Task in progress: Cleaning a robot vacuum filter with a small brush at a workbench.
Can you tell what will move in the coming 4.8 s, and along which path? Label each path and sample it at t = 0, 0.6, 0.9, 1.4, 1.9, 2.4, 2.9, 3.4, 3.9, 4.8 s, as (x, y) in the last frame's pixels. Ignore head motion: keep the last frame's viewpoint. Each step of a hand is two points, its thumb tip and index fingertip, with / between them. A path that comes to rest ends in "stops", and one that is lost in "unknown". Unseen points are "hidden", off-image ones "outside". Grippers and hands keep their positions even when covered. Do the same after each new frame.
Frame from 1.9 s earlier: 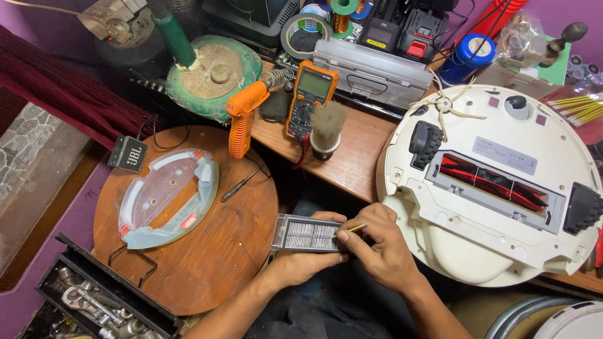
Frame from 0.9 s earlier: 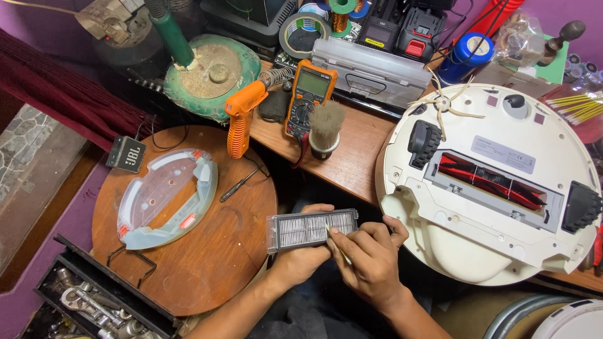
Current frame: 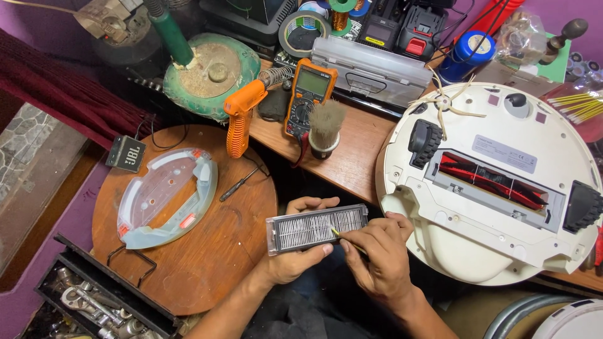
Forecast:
yellow cotton swab: (343, 242) (357, 246) (364, 243) (369, 229) (364, 233) (360, 230) (362, 233) (360, 225) (363, 228) (350, 247)
left hand: (329, 247)/(320, 204) (332, 253)/(332, 213) (332, 250)/(331, 212) (336, 253)/(334, 214) (335, 253)/(332, 213) (336, 252)/(334, 215) (337, 252)/(338, 214) (334, 254)/(339, 216) (336, 250)/(333, 213) (335, 242)/(328, 209)
right hand: (343, 243)/(343, 237) (346, 240)/(346, 236) (360, 241)/(354, 245) (363, 228)/(359, 227) (354, 230)/(356, 226) (354, 230)/(351, 231) (351, 226)/(352, 226) (356, 225)/(353, 228) (360, 227)/(355, 228) (342, 238)/(348, 240)

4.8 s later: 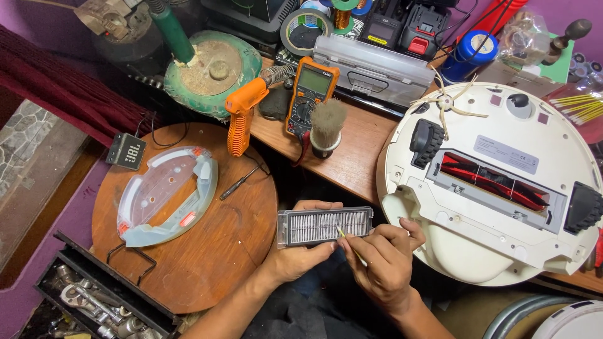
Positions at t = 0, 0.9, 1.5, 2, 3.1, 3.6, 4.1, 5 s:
yellow cotton swab: (351, 247) (346, 244) (345, 239) (355, 238) (363, 231) (358, 240) (361, 233) (397, 235)
right hand: (343, 238)/(349, 239) (342, 242)/(347, 242) (341, 235)/(348, 235) (346, 229)/(350, 228) (354, 229)/(354, 227) (345, 234)/(349, 233) (349, 224)/(354, 223) (387, 231)/(384, 227)

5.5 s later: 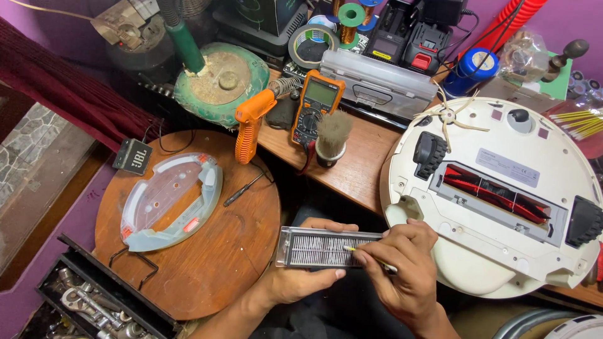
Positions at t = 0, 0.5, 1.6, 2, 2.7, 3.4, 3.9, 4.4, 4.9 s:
rectangular pleated vacuum filter: (330, 250) (328, 235) (341, 231) (341, 231) (328, 243) (332, 247) (335, 247) (333, 247) (332, 243)
yellow cotton swab: (370, 259) (394, 248) (419, 258) (416, 259) (391, 256) (369, 253) (369, 255) (369, 250) (364, 240)
left hand: (343, 271)/(341, 230) (333, 256)/(332, 213) (319, 234)/(365, 226) (325, 236)/(364, 230) (333, 252)/(331, 215) (341, 269)/(340, 226) (344, 269)/(344, 225) (343, 268)/(343, 226) (344, 264)/(341, 225)
right hand: (359, 252)/(360, 248) (385, 243)/(383, 239) (409, 251)/(409, 247) (406, 252)/(405, 249) (384, 253)/(381, 245) (358, 250)/(358, 240) (356, 248)/(357, 243) (354, 245)/(355, 243) (363, 243)/(361, 238)

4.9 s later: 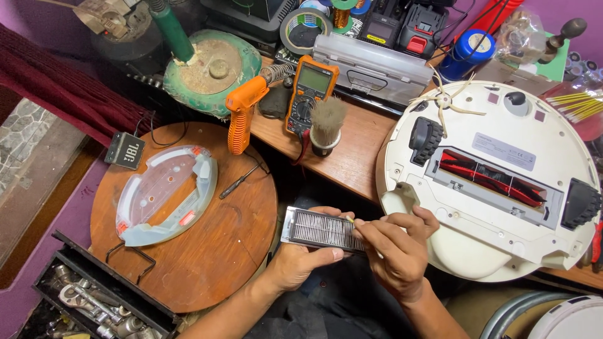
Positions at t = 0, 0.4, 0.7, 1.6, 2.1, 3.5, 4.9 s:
yellow cotton swab: (361, 228) (368, 241) (364, 245) (365, 239) (368, 236) (362, 229) (363, 233)
right hand: (360, 231)/(358, 225) (358, 237)/(356, 234) (352, 240)/(352, 236) (360, 239)/(359, 244) (362, 246)/(377, 207) (354, 232)/(352, 226) (354, 231)/(351, 226)

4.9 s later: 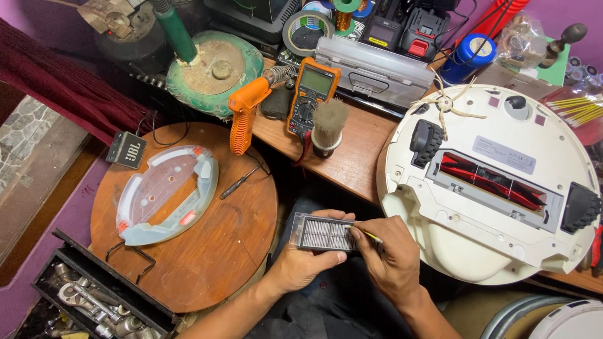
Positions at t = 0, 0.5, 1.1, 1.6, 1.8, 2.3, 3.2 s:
yellow cotton swab: (365, 234) (361, 232) (366, 230) (360, 235) (354, 242) (352, 241) (356, 233)

